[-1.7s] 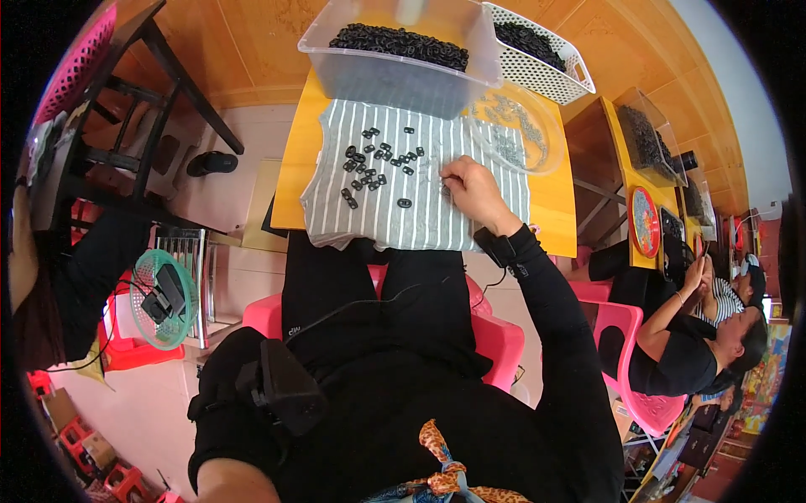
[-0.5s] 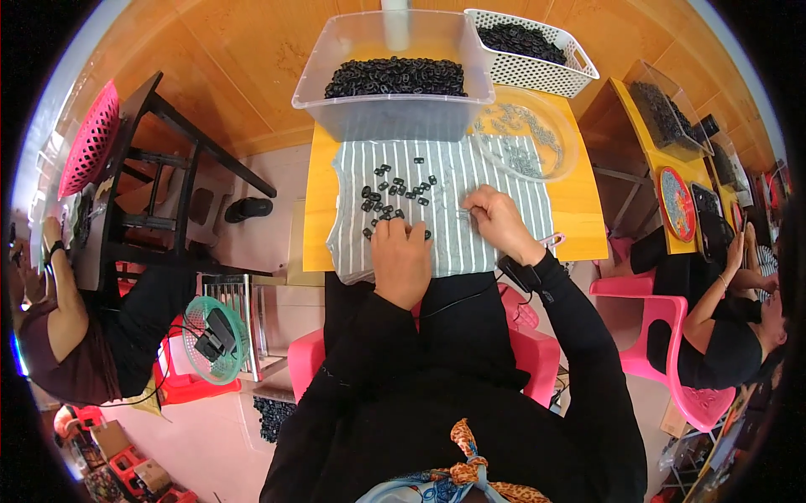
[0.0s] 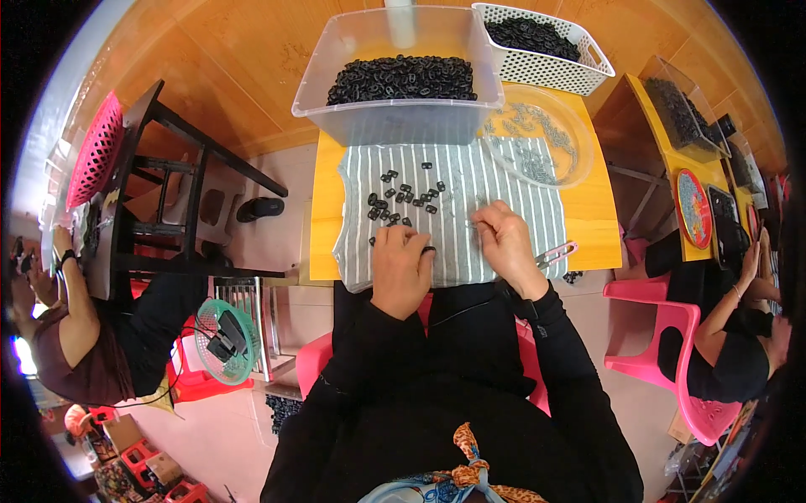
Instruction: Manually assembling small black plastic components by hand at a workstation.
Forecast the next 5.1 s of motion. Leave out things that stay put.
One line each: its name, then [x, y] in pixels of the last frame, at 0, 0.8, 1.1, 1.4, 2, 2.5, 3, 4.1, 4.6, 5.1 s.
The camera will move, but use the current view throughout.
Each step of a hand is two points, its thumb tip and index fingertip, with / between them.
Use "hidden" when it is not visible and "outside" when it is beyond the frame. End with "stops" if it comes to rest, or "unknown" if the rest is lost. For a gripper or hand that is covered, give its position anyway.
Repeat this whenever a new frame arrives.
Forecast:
small black oval plastic piece: hidden hidden hidden hidden hidden hidden [418, 242] [437, 251] [444, 263] [420, 271]
left hand: [425, 250]/[427, 236] [418, 220]/[423, 213] [409, 243]/[410, 239] [408, 240]/[410, 235] [407, 247]/[417, 235] [447, 245]/[447, 233] [407, 236]/[415, 228] [426, 252]/[430, 246] [438, 265]/[441, 259] [417, 272]/[417, 268]
right hand: [486, 224]/[476, 218] [482, 229]/[479, 227] [483, 228]/[477, 225] [472, 234]/[468, 230] [488, 230]/[483, 227] [480, 231]/[474, 230] [466, 261]/[464, 256] [461, 244]/[457, 246] [452, 255]/[451, 258] [458, 243]/[453, 238]

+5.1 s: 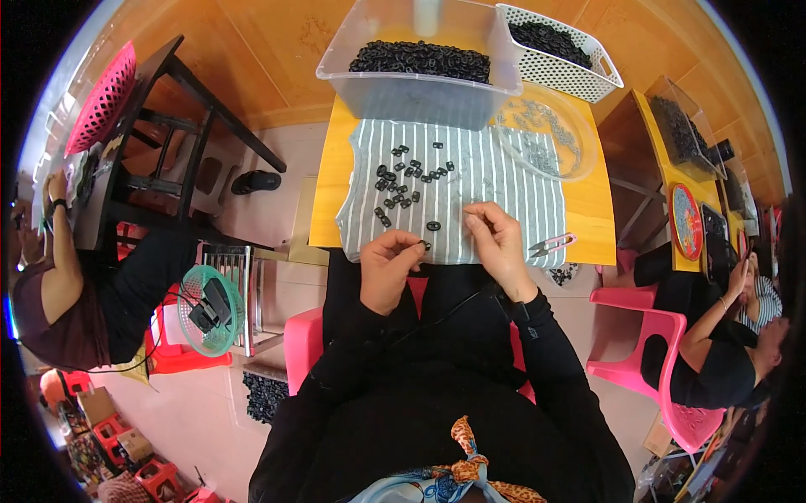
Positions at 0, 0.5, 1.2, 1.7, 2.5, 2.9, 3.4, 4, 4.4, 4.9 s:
small black oval plastic piece: [433, 226] [433, 226] [433, 226] [440, 227] [444, 237] [440, 239] [440, 238] [440, 247] [440, 248] [437, 229]
small black oval plastic piece: [424, 245] [419, 246] [429, 251] [426, 249] [443, 250] [443, 247] [442, 243] [440, 251] [445, 254] [445, 241]
left hand: [421, 246]/[422, 242] [415, 247]/[414, 242] [423, 251]/[419, 235] [420, 249]/[416, 232] [438, 250]/[441, 228] [438, 247]/[438, 229] [434, 244]/[436, 228] [433, 257]/[434, 242] [438, 258]/[439, 246] [436, 248]/[441, 231]
right hand: [465, 222]/[459, 216] [449, 230]/[447, 225] [463, 228]/[446, 216] [450, 232]/[446, 224] [453, 233]/[448, 228] [447, 238]/[442, 233] [446, 250]/[443, 229] [445, 258]/[442, 241] [447, 261]/[444, 244] [450, 247]/[448, 229]

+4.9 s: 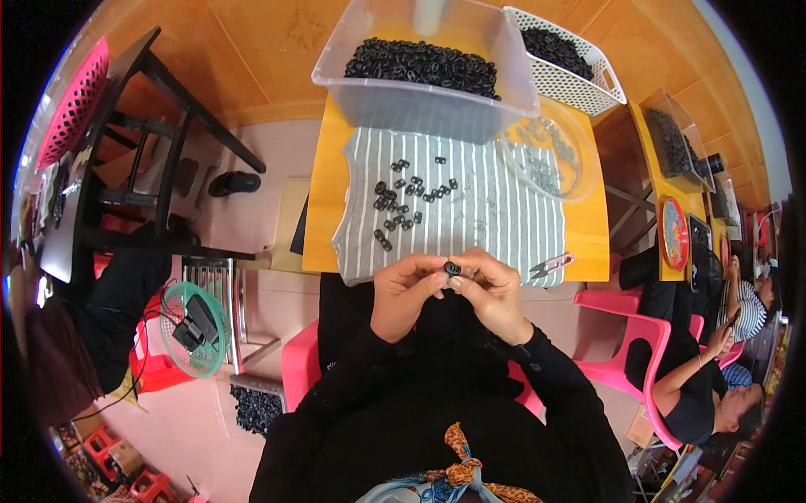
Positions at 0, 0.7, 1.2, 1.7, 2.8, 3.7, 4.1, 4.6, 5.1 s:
small black oval plastic piece: [453, 184] [453, 184] [434, 196] [438, 266] [439, 262] [455, 267] [458, 271] [459, 274] [458, 279]
left hand: [442, 277]/[447, 259] [424, 269]/[428, 256] [430, 274]/[435, 263] [432, 266]/[436, 259] [436, 267]/[435, 259] [447, 271]/[454, 259] [449, 272]/[457, 260] stops
right hand: [457, 277]/[456, 260] [462, 218]/[456, 210] [443, 204]/[439, 198] [450, 271]/[452, 269] [500, 226]/[498, 222] [465, 265]/[464, 265] [470, 269]/[467, 267] stops

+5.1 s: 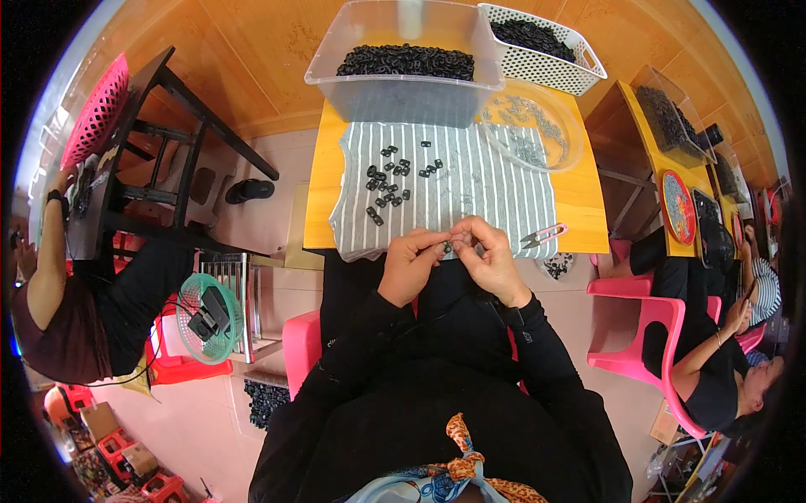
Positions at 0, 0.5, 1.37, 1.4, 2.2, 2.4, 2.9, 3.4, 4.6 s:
small black oval plastic piece: [447, 248] [448, 244] [377, 240] [377, 240] [439, 245] [446, 247] [444, 246] [443, 240] [445, 251]
small black oval plastic piece: hidden hidden [387, 173] [388, 173] [449, 230] [452, 230] [450, 232] [444, 234] [443, 245]
left hand: [442, 248]/[452, 236] [441, 246]/[444, 227] [371, 240]/[374, 226] [372, 239]/[374, 225] [433, 245]/[436, 228] [439, 243]/[443, 228] [437, 243]/[442, 228] [436, 242]/[435, 223] [436, 256]/[438, 239]
right hand: [458, 241]/[456, 233] [457, 243]/[455, 236] [393, 175]/[393, 168] [393, 175]/[393, 168] [457, 230]/[449, 221] [462, 231]/[455, 221] [457, 234]/[451, 224] [446, 250]/[444, 229] [451, 247]/[446, 241]

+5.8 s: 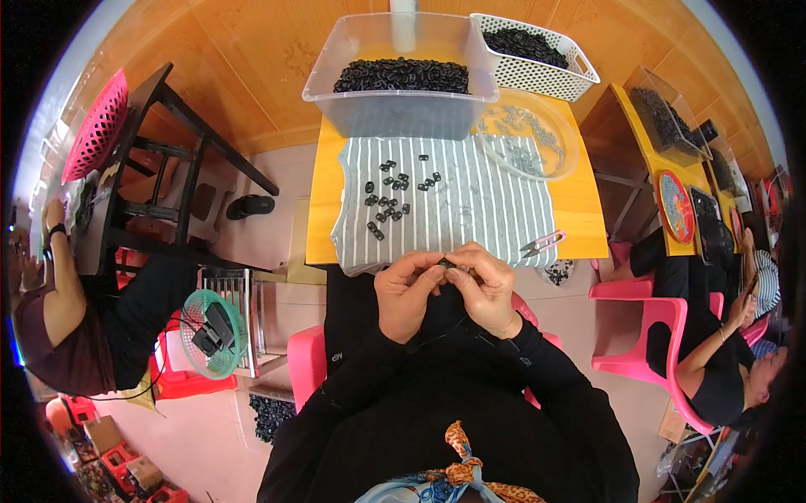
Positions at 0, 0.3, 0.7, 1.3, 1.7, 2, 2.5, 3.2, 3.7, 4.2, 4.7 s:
small black oval plastic piece: hidden hidden hidden hidden [378, 237] [378, 237] [379, 235] [423, 228] hidden hidden hidden
left hand: [440, 270]/[442, 257] [430, 276]/[431, 255] [408, 261]/[411, 245] [393, 258]/[394, 241] [412, 259]/[418, 251] [412, 253]/[420, 248] [373, 239]/[367, 234] [418, 230]/[418, 224] [416, 238]/[419, 233] [421, 243]/[422, 241] [420, 240]/[415, 236]
right hand: [451, 270]/[450, 260] [513, 166]/[508, 157] [438, 188]/[432, 182] [390, 199]/[387, 192] [445, 245]/[445, 241] [494, 199]/[496, 197] [490, 201]/[490, 198] [498, 198]/[495, 191] [489, 205]/[489, 207] [454, 229]/[454, 227] [459, 226]/[454, 231]

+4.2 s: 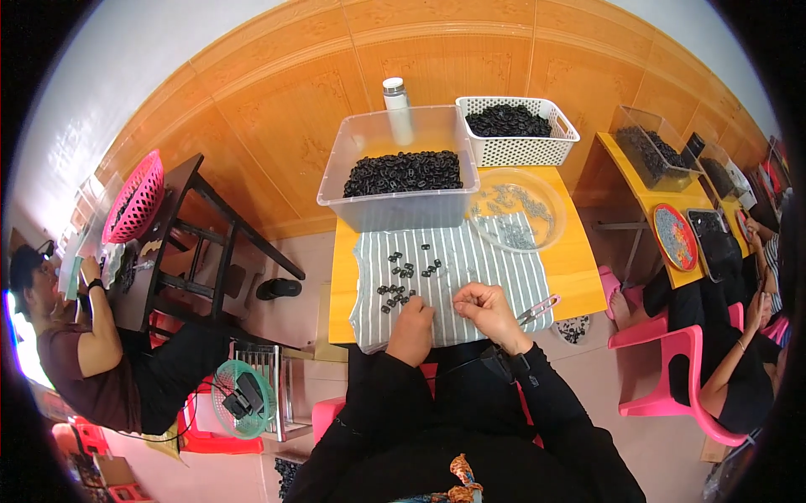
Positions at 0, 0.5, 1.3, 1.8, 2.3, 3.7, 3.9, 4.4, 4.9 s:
small black oval plastic piece: hidden [411, 314] [429, 323] [429, 324] [428, 325] [439, 317] [440, 314] [438, 314] [435, 306]
small black oval plastic piece: hidden hidden [449, 323] [449, 324] [448, 326] [458, 305] [455, 310] [451, 317] [458, 309]
left hand: [429, 321]/[430, 318] [427, 318]/[423, 315] [443, 324]/[445, 311] [444, 326]/[445, 312] [443, 327]/[443, 314] [438, 321]/[445, 304] [436, 318]/[442, 304] [435, 319]/[440, 303] [429, 311]/[433, 301]
right hand: [455, 306]/[455, 304] [459, 304]/[455, 308] [458, 317]/[457, 318] [457, 318]/[458, 321] [455, 321]/[457, 323] [467, 302]/[463, 303] [462, 306]/[460, 308] [457, 312]/[455, 317] [463, 303]/[460, 306]

